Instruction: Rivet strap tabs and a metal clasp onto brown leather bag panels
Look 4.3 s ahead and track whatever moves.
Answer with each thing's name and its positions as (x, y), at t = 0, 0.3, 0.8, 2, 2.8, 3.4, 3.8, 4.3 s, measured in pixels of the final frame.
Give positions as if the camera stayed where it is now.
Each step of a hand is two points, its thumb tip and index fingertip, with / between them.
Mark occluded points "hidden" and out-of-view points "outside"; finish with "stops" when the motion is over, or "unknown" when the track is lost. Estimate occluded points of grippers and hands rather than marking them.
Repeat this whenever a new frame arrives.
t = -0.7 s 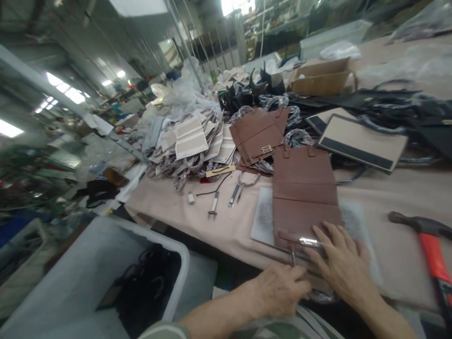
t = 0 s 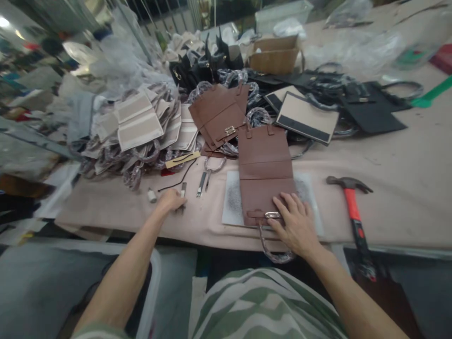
two-pronged steel punch: (183, 195) (187, 192) (235, 207) (247, 218) (242, 212) (246, 210) (245, 213) (248, 209)
left hand: (184, 201)/(180, 202) (193, 194)/(188, 197) (241, 214)/(238, 208) (253, 219)/(254, 215) (250, 215)/(250, 213) (253, 214)/(253, 211) stops

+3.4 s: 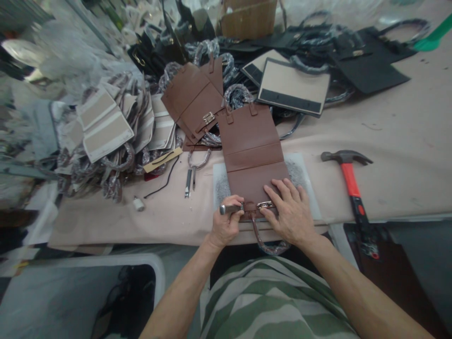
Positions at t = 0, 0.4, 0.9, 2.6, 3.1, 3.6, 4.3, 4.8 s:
claw hammer with red and black handle: (353, 190) (353, 190) (353, 190) (335, 190) (344, 188) (350, 192) stops
two-pronged steel punch: (231, 209) (228, 213) (233, 208) (243, 204) (242, 205) (238, 206) (222, 202) (255, 194)
left hand: (241, 210)/(241, 206) (239, 211)/(240, 209) (242, 208)/(243, 207) (244, 209)/(248, 207) (243, 209)/(248, 206) (244, 210)/(246, 208) (239, 206)/(237, 202) (274, 199)/(269, 196)
right hand: (264, 206)/(266, 187) (265, 207)/(266, 187) (264, 206)/(266, 187) (360, 255)/(365, 252) (346, 209)/(358, 227) (304, 204)/(302, 186) (292, 211)/(291, 189) (293, 210)/(293, 190)

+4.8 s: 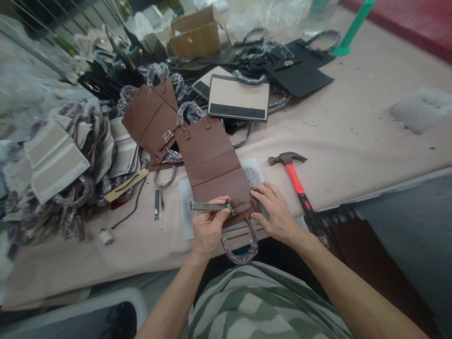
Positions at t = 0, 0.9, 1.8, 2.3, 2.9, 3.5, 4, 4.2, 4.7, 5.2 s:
claw hammer with red and black handle: (298, 186) (298, 186) (298, 186) (298, 186) (298, 186) (299, 188) (312, 188) (393, 181) (302, 223) (305, 179)
two-pronged steel punch: (210, 206) (229, 200) (228, 195) (227, 194) (238, 204) (245, 202) (249, 202) (249, 199) (245, 207) (255, 197)
left hand: (227, 208)/(224, 205) (241, 203)/(241, 200) (241, 200)/(241, 198) (240, 200)/(240, 198) (245, 205)/(247, 203) (249, 206)/(252, 204) (250, 206)/(255, 205) (249, 206)/(255, 207) (249, 207)/(253, 207) (253, 206)/(254, 209)
right hand: (252, 213)/(250, 193) (253, 211)/(251, 192) (264, 218)/(256, 215) (261, 216)/(248, 213) (268, 219)/(249, 212) (296, 206)/(294, 197) (307, 182)/(307, 192) (348, 207)/(344, 214) (342, 247)/(354, 258) (308, 187)/(309, 193)

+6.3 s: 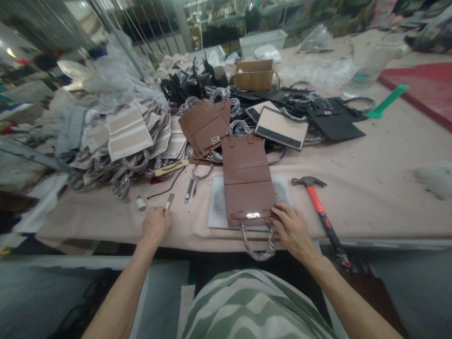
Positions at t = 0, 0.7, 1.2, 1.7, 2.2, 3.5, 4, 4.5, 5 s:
dark narrow steel punch: (189, 190) (189, 190) (189, 190) (189, 190) (189, 190) (226, 200) (237, 205) stops
left hand: (167, 209)/(167, 214) (244, 221)/(246, 221) (234, 226)/(240, 229) (235, 227)/(244, 226) (194, 199)/(196, 196) (235, 207)/(228, 202) (243, 210)/(241, 208) (245, 211)/(246, 210) (245, 210)/(246, 209)
right hand: (276, 219)/(271, 210) (271, 218)/(266, 217) (274, 219)/(270, 223) (274, 223)/(269, 224) (263, 217)/(259, 212) stops

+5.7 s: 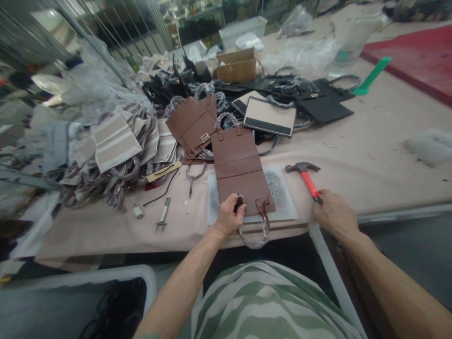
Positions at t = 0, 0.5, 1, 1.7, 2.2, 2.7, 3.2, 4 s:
claw hammer with red and black handle: (314, 193) (319, 170) (329, 189) (306, 190) (305, 194) (305, 194) (305, 194) (310, 195)
right hand: (315, 202)/(316, 197) (305, 183)/(306, 194) (308, 205)/(312, 216) (291, 194)/(289, 188) (258, 207)/(257, 202) (257, 208)/(257, 202) (257, 208)/(257, 202) (304, 194)/(307, 200)

